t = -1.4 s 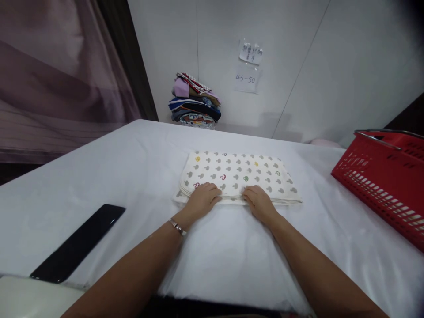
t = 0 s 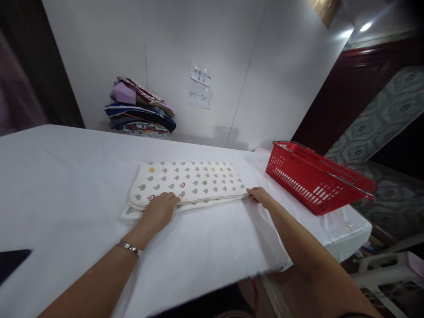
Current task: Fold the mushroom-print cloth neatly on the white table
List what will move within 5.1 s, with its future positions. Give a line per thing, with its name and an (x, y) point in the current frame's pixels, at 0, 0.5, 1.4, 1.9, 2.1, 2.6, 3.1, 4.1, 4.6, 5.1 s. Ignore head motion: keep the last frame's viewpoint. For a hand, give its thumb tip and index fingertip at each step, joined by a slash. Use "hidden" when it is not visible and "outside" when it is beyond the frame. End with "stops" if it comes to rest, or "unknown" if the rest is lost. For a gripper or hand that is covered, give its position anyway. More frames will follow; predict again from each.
cream mushroom-print cloth: (189, 183) (189, 182) (189, 182) (190, 182) (190, 183) (191, 183) (193, 183) (193, 183) (195, 184) (198, 185)
left hand: (168, 206)/(179, 205) (169, 206)/(180, 203) (168, 206)/(180, 202) (169, 206)/(177, 207) (169, 208)/(177, 209) (173, 208)/(181, 204) (182, 205)/(187, 203) (181, 205)/(185, 205) (180, 209)/(184, 212) (171, 214)/(179, 212)
right hand: (247, 189)/(248, 194) (247, 196)/(244, 196) (244, 191)/(248, 195) (247, 192)/(248, 191) (247, 192)/(248, 192) (232, 198)/(228, 197) (223, 199)/(215, 197) (222, 199)/(214, 196) (222, 202)/(215, 201) (207, 203)/(199, 204)

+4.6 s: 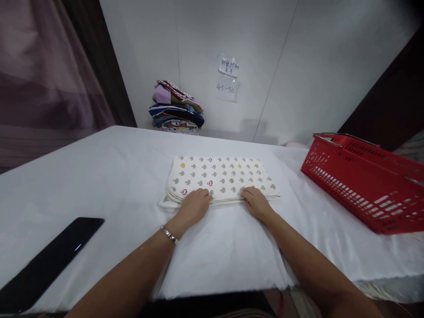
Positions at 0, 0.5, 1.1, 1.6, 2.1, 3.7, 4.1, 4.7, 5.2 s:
left hand: (206, 202)/(210, 205) (198, 205)/(206, 204) (165, 205)/(179, 200) (176, 199)/(176, 197) (176, 199)/(177, 198) (173, 202)/(174, 200) unknown
right hand: (248, 199)/(239, 197) (232, 198)/(224, 198) (221, 202)/(211, 199) (275, 188)/(270, 187) (265, 176)/(266, 178) (264, 179)/(269, 172) (266, 182)/(270, 175) (266, 184)/(264, 179) (256, 197)/(250, 194)

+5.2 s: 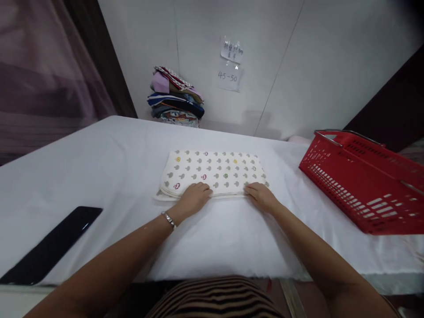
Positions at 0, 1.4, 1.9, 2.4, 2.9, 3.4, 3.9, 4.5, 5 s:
left hand: (209, 196)/(210, 197) (209, 196)/(214, 196) (193, 198)/(198, 198) (167, 196)/(170, 198) (167, 203)/(174, 199) (175, 199)/(179, 195) (178, 199)/(181, 195) (179, 200)/(181, 196) (196, 197)/(197, 196)
right hand: (248, 194)/(243, 191) (245, 196)/(238, 192) (240, 198)/(234, 195) (220, 197)/(212, 194) (217, 197)/(211, 194) (223, 197)/(216, 193) (270, 186)/(271, 186) (266, 187)/(268, 183) (265, 188)/(261, 186)

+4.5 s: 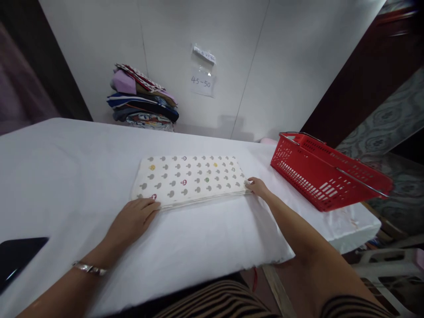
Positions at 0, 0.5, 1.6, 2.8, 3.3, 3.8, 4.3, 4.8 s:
left hand: (158, 211)/(160, 206) (177, 204)/(178, 203) (190, 204)/(191, 207) (170, 179)/(163, 170) (177, 166)/(170, 159) stops
right hand: (246, 186)/(246, 181) (245, 186)/(241, 184) (240, 195)/(235, 195) (183, 170)/(185, 161) unknown

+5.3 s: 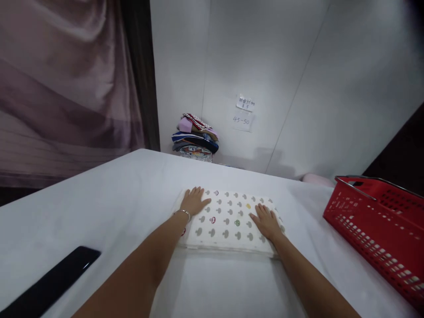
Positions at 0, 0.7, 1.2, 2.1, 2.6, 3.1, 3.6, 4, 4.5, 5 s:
cream mushroom-print cloth: (227, 219) (227, 219) (227, 219) (227, 226) (225, 227) (223, 227) stops
left hand: (210, 199)/(204, 189) (198, 213)/(194, 203) (187, 215)/(184, 205) (170, 226)/(165, 237) (166, 232)/(163, 239) (165, 244)/(162, 251) (165, 245)/(159, 250) (165, 244)/(158, 248) (167, 241)/(160, 251) (170, 234)/(163, 234)
right hand: (252, 216)/(256, 207) (235, 222)/(237, 211) (230, 227)/(233, 215) (176, 246)/(175, 245) (173, 248)/(174, 247) (176, 244)/(173, 247) (178, 241)/(176, 248) (171, 250)/(173, 248) stops

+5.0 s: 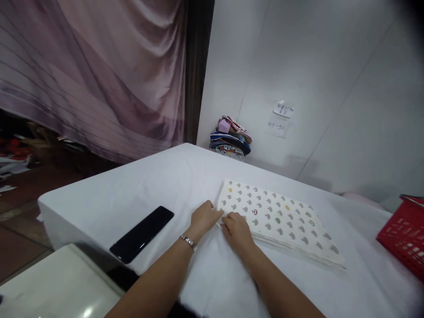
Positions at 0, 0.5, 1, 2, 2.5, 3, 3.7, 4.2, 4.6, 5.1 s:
left hand: (221, 211)/(214, 211) (222, 210)/(213, 210) (222, 210)/(214, 214) (220, 210)/(213, 214) (221, 209)/(214, 213) (221, 209)/(213, 211) (222, 208)/(213, 211) (224, 205)/(215, 207) (228, 197)/(220, 206) (229, 197)/(227, 201)
right hand: (225, 223)/(222, 224) (231, 215)/(228, 209) (248, 202)/(249, 194) (245, 190)/(248, 185) (260, 193)/(265, 189) (277, 202)/(282, 197) (294, 208)/(299, 204) (273, 217)/(275, 208) (266, 199)/(269, 191) (265, 201)/(265, 196)

